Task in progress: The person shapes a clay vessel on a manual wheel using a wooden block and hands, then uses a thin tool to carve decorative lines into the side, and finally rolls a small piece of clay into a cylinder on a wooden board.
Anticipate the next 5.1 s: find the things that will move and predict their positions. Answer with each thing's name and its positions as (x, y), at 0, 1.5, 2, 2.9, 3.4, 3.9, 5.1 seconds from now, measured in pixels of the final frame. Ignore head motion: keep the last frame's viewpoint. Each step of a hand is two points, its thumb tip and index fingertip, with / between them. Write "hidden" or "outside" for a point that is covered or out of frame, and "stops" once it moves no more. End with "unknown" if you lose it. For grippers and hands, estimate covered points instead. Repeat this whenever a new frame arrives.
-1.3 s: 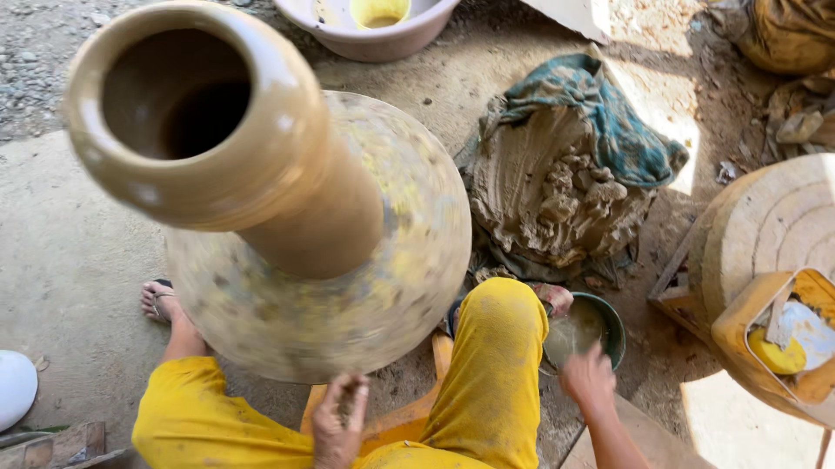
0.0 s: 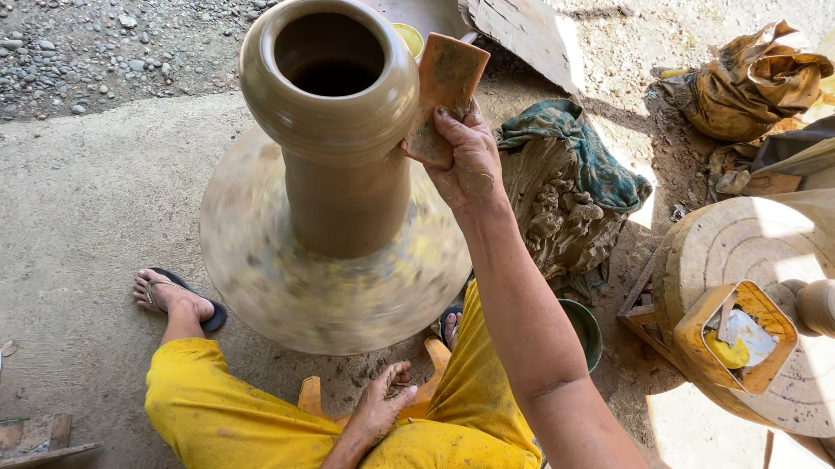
left hand: (414, 389)/(407, 366) (418, 393)/(409, 371) (374, 355)/(377, 345) (404, 58)/outside (394, 52)/(350, 5) (395, 45)/(354, 11) (399, 28)/(363, 26)
right hand: (439, 109)/(440, 83) (435, 117)/(440, 87) (430, 124)/(431, 97) stops

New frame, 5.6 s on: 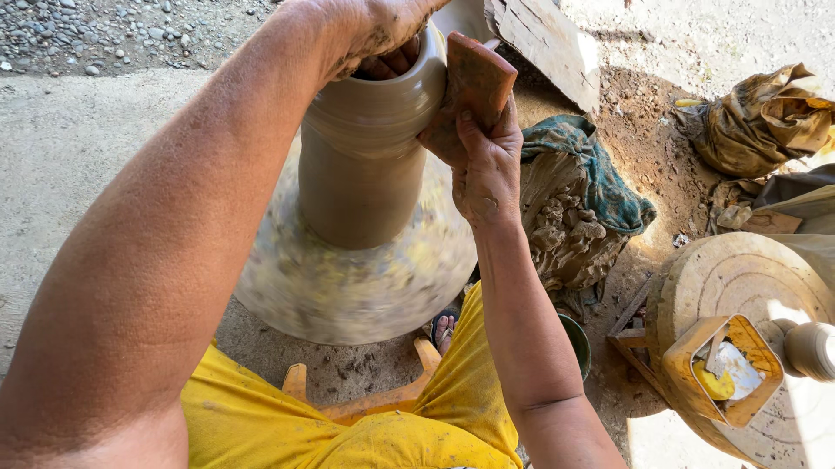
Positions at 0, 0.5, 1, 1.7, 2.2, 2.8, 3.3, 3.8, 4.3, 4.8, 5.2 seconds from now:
wooden shaping block: (470, 98) (464, 96) (467, 97) (455, 85) (451, 82) (445, 78) (438, 76) (448, 75) (424, 95) hidden hidden
left hand: (454, 9)/(415, 18) (454, 3)/(418, 25) outside/(418, 30) outside/(421, 38) outside/(419, 48) outside/(418, 47) outside (217, 202)/(144, 202) (422, 358)/(419, 350) (385, 375)/(379, 364) (281, 272)/(236, 257)
right hand: (462, 112)/(480, 66) (454, 110)/(473, 64) (460, 108)/(480, 67) (451, 98)/(466, 56) (449, 97)/(463, 50) (447, 95)/(450, 55) (444, 96)/(446, 50) (462, 95)/(467, 42) (443, 110)/(442, 69) (582, 313)/(590, 332) (541, 187)/(535, 177)

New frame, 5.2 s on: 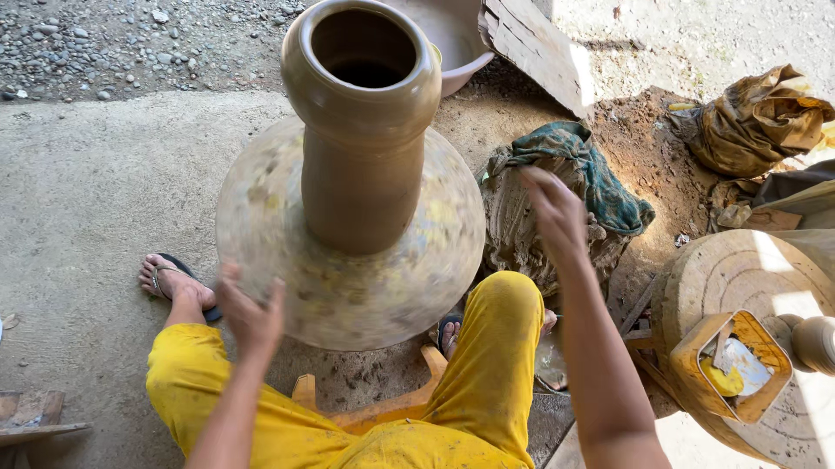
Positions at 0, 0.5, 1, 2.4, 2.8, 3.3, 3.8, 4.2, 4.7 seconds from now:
left hand: (279, 279)/(234, 266) (407, 379)/(399, 358) (402, 381)/(393, 368) (404, 388)/(395, 364) (263, 269)/(251, 253) (262, 280)/(238, 277) (321, 307)/(286, 323) (356, 320)/(338, 320) (303, 313)/(267, 319)
right hand: (533, 187)/(527, 177) (412, 113)/(398, 109) (441, 119)/(419, 107) (432, 139)/(420, 116) (435, 147)/(424, 126) (424, 175)/(429, 153) (383, 199)/(420, 172) (394, 202)/(419, 173) (395, 220)/(413, 177)

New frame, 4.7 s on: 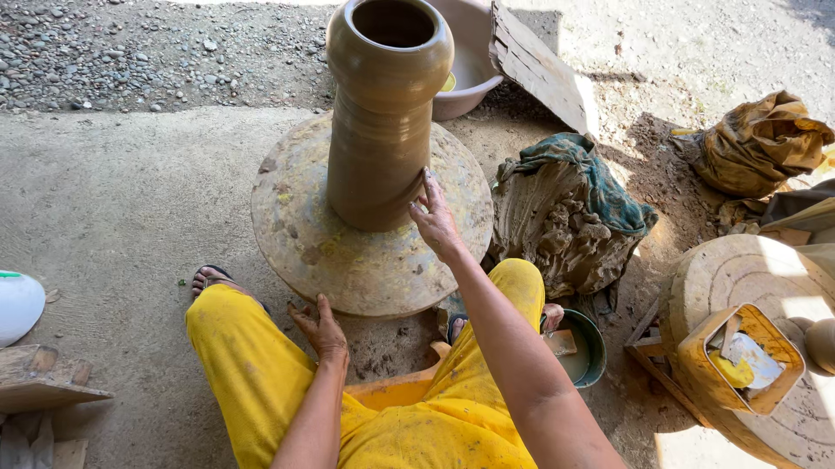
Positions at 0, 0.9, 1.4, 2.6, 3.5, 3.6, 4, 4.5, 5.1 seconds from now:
left hand: (323, 295)/(289, 304) (422, 350)/(417, 340) (328, 302)/(300, 287) (323, 293)/(283, 287) (355, 305)/(302, 301) (355, 306)/(302, 300) (336, 297)/(285, 285) (342, 299)/(300, 287) (331, 288)/(294, 300)
right hand: (409, 204)/(426, 167) (415, 205)/(431, 169) (412, 206)/(427, 171) (414, 208)/(430, 172) (412, 207)/(427, 168) (412, 209)/(428, 167) (416, 209)/(430, 171) (414, 210)/(430, 173) (400, 224)/(423, 179)

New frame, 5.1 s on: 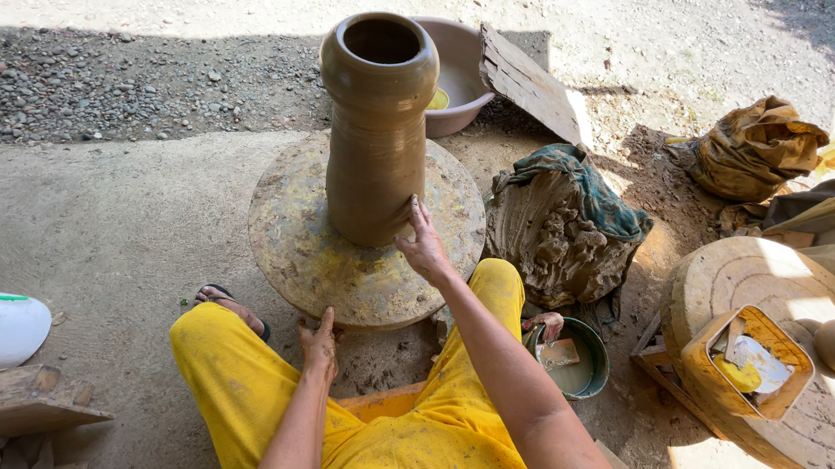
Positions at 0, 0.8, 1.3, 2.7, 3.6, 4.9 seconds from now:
paint-speckled pottery wheel: (367, 227) (368, 229) (367, 226) (368, 228) (371, 226) (340, 228)
tall clay vessel: (377, 130) (381, 130) (378, 130) (372, 132) (374, 132) (344, 163)
left hand: (331, 306)/(296, 320) (351, 323)/(341, 319) (341, 318)/(306, 333) (350, 325)/(325, 326) (335, 316)/(330, 314) (439, 324)/(414, 267)
right hand: (396, 239)/(417, 196) (403, 231)/(425, 192) (403, 233)/(421, 194) (396, 230)/(409, 188) (400, 237)/(410, 194) (532, 421)/(526, 407)

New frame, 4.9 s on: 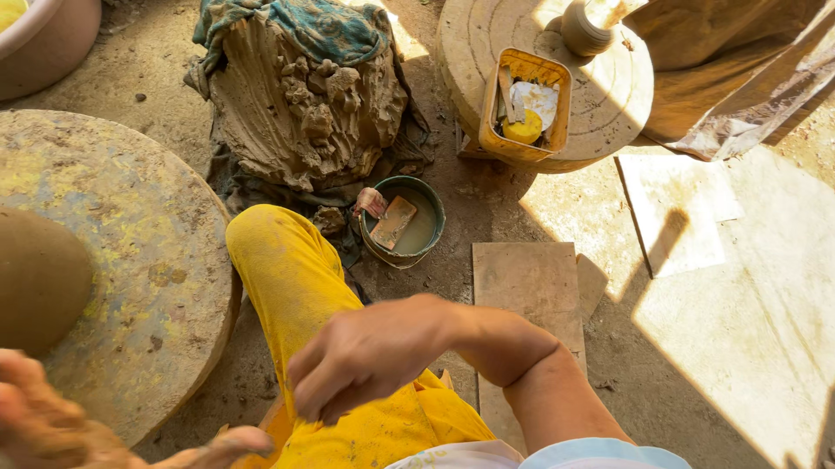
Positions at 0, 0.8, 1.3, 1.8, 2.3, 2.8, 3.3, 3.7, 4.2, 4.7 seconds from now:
yellow plastic tool container: (526, 107) (526, 107) (525, 103) (519, 110) (242, 305) (172, 343) (164, 347) (153, 363) (183, 358) (146, 401)
round yellow sponge: (523, 126) (523, 126) (523, 126) (520, 146) (298, 290) (233, 318) (247, 352) (242, 367) (260, 351) (246, 390)
thin carving tool: hidden hidden hidden hidden hidden hidden hidden hidden (262, 279) (176, 349)
left hand: (194, 368)/(45, 377) (218, 366)/(185, 309) (158, 379)/(139, 329) (165, 409)/(111, 361) (116, 439)/(30, 413) (207, 377)/(162, 351) (253, 367)/(229, 335) (247, 386)/(219, 350) (266, 375)/(224, 335) (239, 347)/(192, 315)
right hand: (325, 430)/(310, 421) (452, 132)/(443, 116) (559, 144)/(565, 141) (564, 158)/(553, 156) (309, 227)/(307, 232) (211, 266)/(201, 255) (238, 237)/(230, 233) (251, 291)/(248, 284) (281, 264)/(289, 261) (185, 341)/(165, 328)

